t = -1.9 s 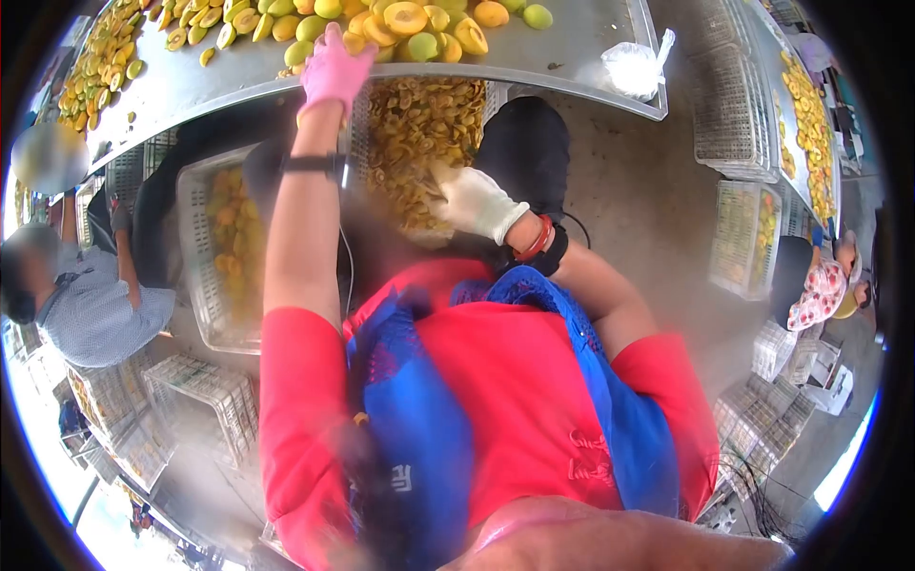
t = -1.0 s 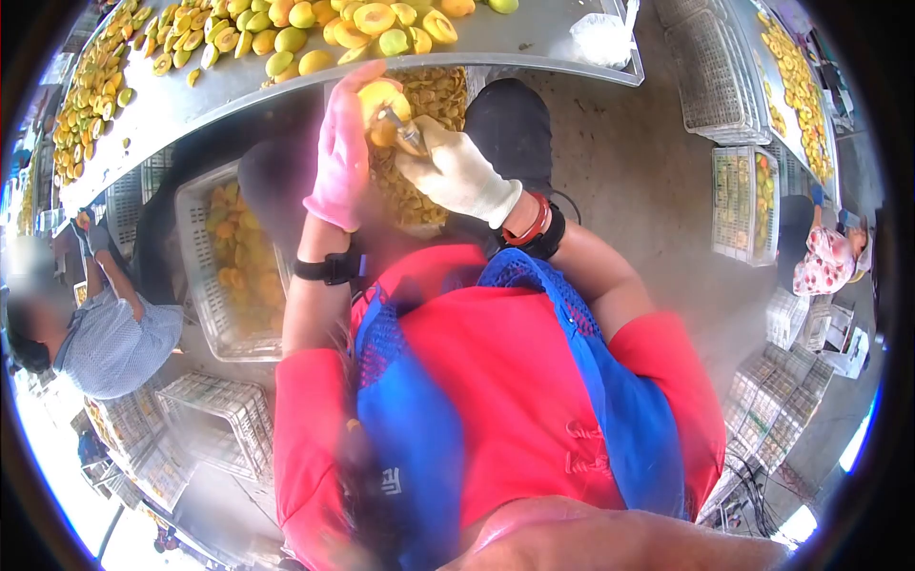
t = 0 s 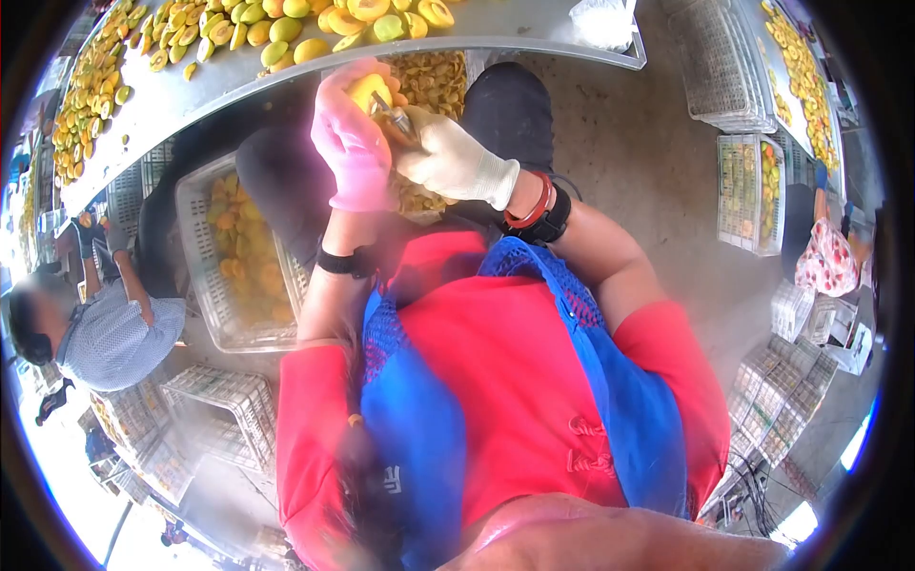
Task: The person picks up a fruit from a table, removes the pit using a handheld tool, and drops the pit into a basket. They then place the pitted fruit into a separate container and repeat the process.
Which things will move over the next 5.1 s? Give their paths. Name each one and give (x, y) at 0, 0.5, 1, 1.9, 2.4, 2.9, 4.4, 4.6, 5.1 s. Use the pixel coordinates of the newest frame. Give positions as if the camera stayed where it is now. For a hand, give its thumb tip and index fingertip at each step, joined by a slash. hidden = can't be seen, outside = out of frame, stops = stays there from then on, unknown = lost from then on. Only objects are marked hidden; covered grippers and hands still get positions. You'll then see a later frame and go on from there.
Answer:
metal pitting tool: (395, 124) (403, 138) (399, 163) (401, 123) (405, 113) (386, 98) (372, 127) (379, 146) (395, 149)
yellow peach half: (372, 96) (377, 109) (391, 124) hidden hidden hidden hidden hidden hidden
yellow peach half: hidden hidden hidden hidden (339, 29) (361, 83) (352, 92) (366, 109) (216, 195)
left hand: (328, 92)/(373, 69) (320, 91)/(392, 83) (340, 91)/(402, 104) (305, 41)/(274, 36) (348, 26)/(329, 19) (331, 67)/(343, 56) (323, 95)/(335, 68) (333, 105)/(356, 72) (187, 193)/(188, 188)
right hand: (388, 160)/(382, 122) (399, 175)/(391, 171) (397, 194)/(401, 192) (396, 144)/(403, 135) (398, 135)/(407, 125) (383, 128)/(396, 108) (366, 167)/(354, 145) (371, 185)/(373, 181) (392, 180)/(395, 170)

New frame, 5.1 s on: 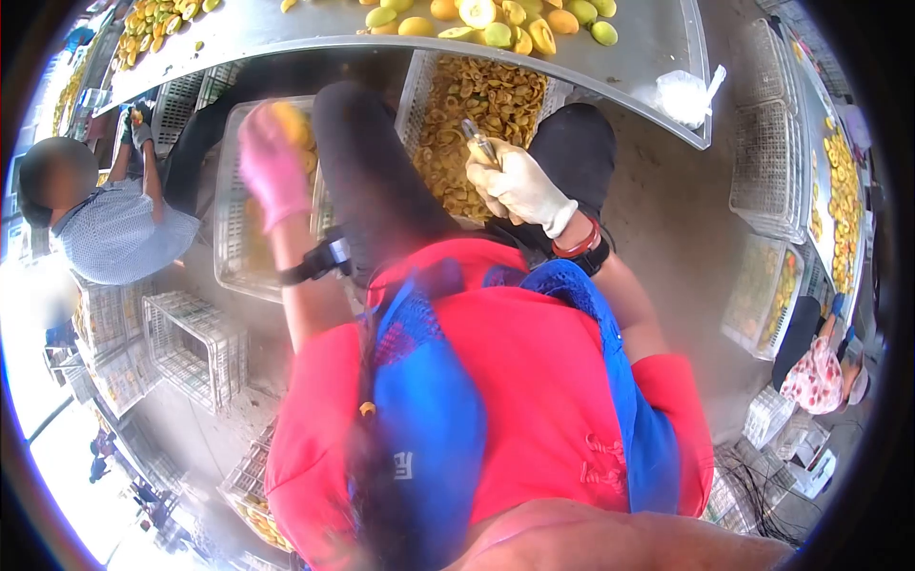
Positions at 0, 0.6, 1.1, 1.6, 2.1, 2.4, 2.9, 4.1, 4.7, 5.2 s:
metal pitting tool: (480, 146) (492, 139) (502, 135) (508, 92) (500, 106) (499, 122) (486, 136) (483, 151) (491, 153) (503, 121)
yellow-orange peach half: hidden hidden (470, 18) (489, 64) (499, 73) (494, 84) (494, 97) hidden hidden hidden
left hand: (264, 111)/(261, 109) (439, 18)/outside (471, 26)/(456, 4) (478, 38)/(492, 34) (461, 43)/(503, 47) (452, 55)/(497, 58) (464, 63)/(506, 72) (217, 163)/(205, 178) (472, 34)/(441, 31) (461, 17)/(456, 3)
right hand: (468, 173)/(473, 165) (479, 158)/(485, 154) (490, 153)/(498, 155) (497, 117)/(517, 104) (490, 131)/(506, 101) (481, 157)/(481, 140) (473, 155)/(476, 147) (476, 169)/(487, 165) (484, 168)/(493, 171) (490, 140)/(502, 124)

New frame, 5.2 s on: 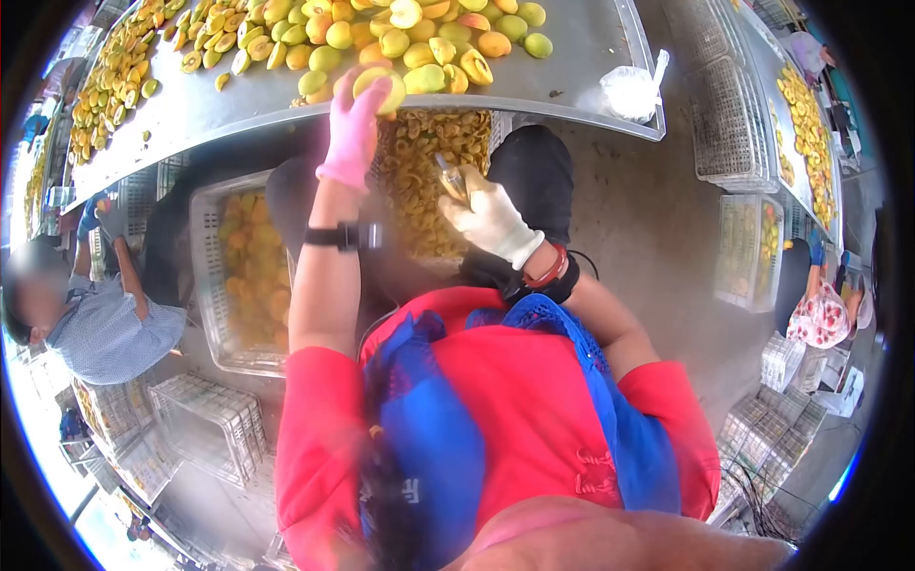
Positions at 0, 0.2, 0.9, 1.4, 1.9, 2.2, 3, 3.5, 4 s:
metal pitting tool: (450, 178) (434, 172) (430, 179) (422, 201) (422, 217) (426, 225) (436, 216) (456, 185) (456, 177)
green-skinned peach half: (379, 90) (385, 135) (408, 169) (403, 175) (402, 193) (412, 200) hidden hidden hidden
yellow-green peach half: (313, 83) (313, 83) (313, 83) (313, 83) (313, 83) (313, 83) (313, 83) (315, 77) (339, 75)
peach pit with yellow flesh: hidden hidden hidden hidden hidden hidden (429, 194) (457, 162) (457, 153)
left hand: (386, 80)/(379, 62) (380, 120)/(396, 99) (369, 156)/(414, 133) (330, 141)/(427, 150) (331, 167)/(429, 177) (364, 165)/(431, 185) (211, 234)/(199, 244) (324, 86)/(309, 65) (324, 61)/(342, 58)
right hand: (442, 201)/(451, 180) (427, 196)/(438, 168) (422, 213)/(437, 182) (421, 223)/(420, 195) (417, 247)/(408, 234) (423, 258)/(409, 246) (429, 244)/(427, 233) (437, 199)/(439, 193) (443, 189)/(454, 181)

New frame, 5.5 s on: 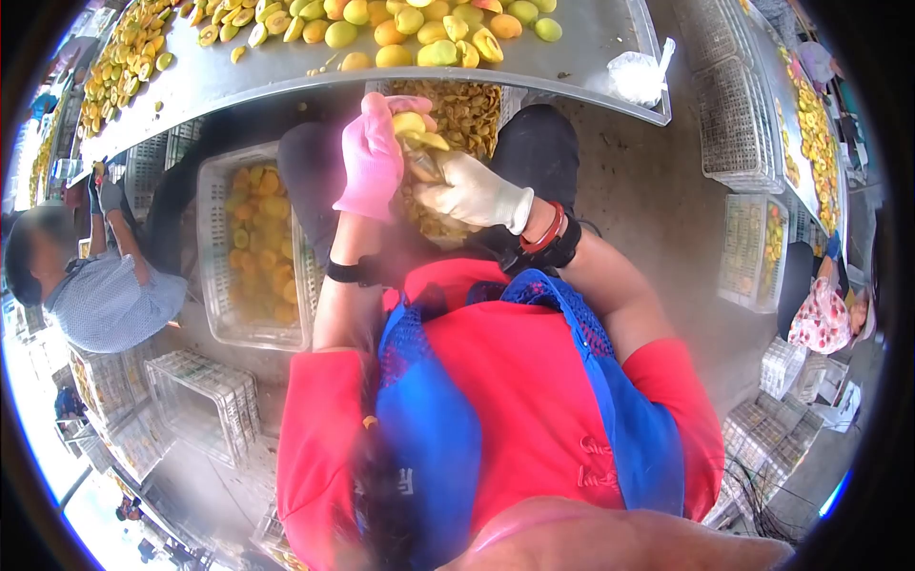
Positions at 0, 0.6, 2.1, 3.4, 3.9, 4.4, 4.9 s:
metal pitting tool: (423, 163) (434, 168) (444, 121) (453, 175) (441, 175) (460, 158) (453, 139)
orange peach half: (355, 61) (355, 61) (413, 92) hidden hidden hidden hidden
yellow-orange peach half: (393, 57) (393, 57) (393, 57) (393, 57) (393, 57) (384, 31) (409, 97)
left hand: (371, 94)/(420, 108) (237, 139)/(239, 152) (375, 58)/(426, 60) (229, 166)/(210, 178) (399, 58)/(370, 50) (370, 18)/(387, 24) (366, 71)/(426, 73)
right hand: (411, 184)/(398, 167) (428, 189)/(431, 176) (435, 150)/(453, 126) (449, 196)/(454, 183) (441, 195)/(450, 180) (458, 178)/(463, 162) (453, 168)/(465, 144)

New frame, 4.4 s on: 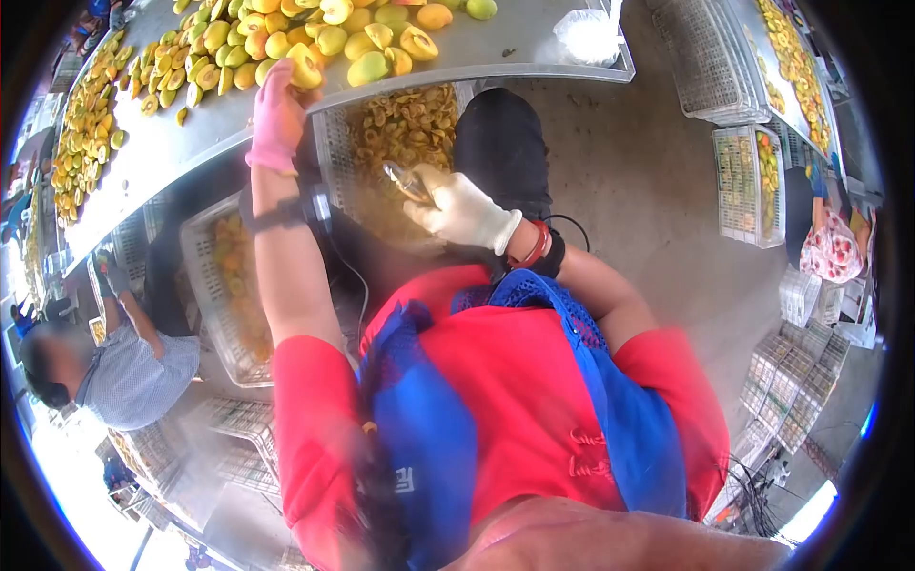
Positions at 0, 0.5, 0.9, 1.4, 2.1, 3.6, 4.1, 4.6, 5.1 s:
metal pitting tool: (407, 183) (388, 175) (398, 173) (400, 170) (394, 192) (387, 213) (408, 195) (400, 162) (397, 151)
yellow-orange peach half: (302, 67) (331, 150) (334, 167) (351, 169) (364, 175) hidden hidden hidden hidden
orange peach half: hidden hidden hidden hidden hidden hidden hidden (311, 78) (364, 140)
left hand: (281, 61)/(304, 57) (275, 140)/(344, 111) (278, 162)/(334, 114) (341, 183)/(333, 114) (307, 170)/(359, 129) (196, 273)/(181, 281) (341, 61)/(310, 45) (271, 66)/(313, 54) (313, 130)/(361, 96)
right hand: (410, 206)/(413, 186) (396, 204)/(403, 177) (390, 207)/(400, 187) (391, 211)/(397, 211) (389, 224)/(380, 210) (387, 239)/(391, 230) (405, 216)/(413, 207) (396, 190)/(400, 170) (392, 181)/(404, 155)

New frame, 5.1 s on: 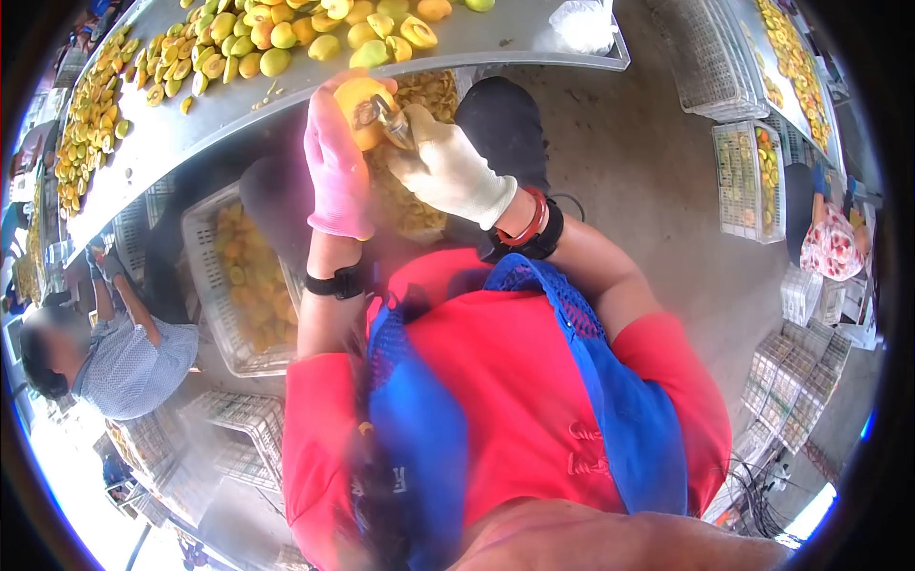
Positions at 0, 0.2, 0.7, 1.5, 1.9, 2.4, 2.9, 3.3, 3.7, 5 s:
metal pitting tool: (395, 126) (395, 132) (391, 145) (397, 161) (388, 191) (400, 169) (412, 174) (396, 144) (392, 134) (370, 159)
orange peach half: (363, 111) (365, 114) (365, 116) (379, 130) (361, 148) hidden hidden hidden hidden hidden
yellow-green peach half: (325, 47) (325, 47) (325, 47) (325, 47) (325, 47) (325, 47) (314, 47) (300, 80) (347, 134) (298, 168)
left hand: (314, 98)/(361, 73) (324, 111)/(359, 78) (327, 123)/(355, 90) (311, 100)/(399, 109) (302, 123)/(372, 126) (225, 154)/(205, 155) (329, 54)/(311, 39) (284, 73)/(329, 58) (325, 113)/(358, 86) (278, 134)/(341, 107)
right hand: (389, 154)/(402, 129) (389, 164)/(397, 133) (387, 177)/(383, 150) (387, 189)/(377, 171) (391, 223)/(390, 215) (402, 192)/(410, 182) (411, 193)/(422, 182) (392, 168)/(396, 147) (389, 163)/(402, 137) (372, 188)/(364, 151)

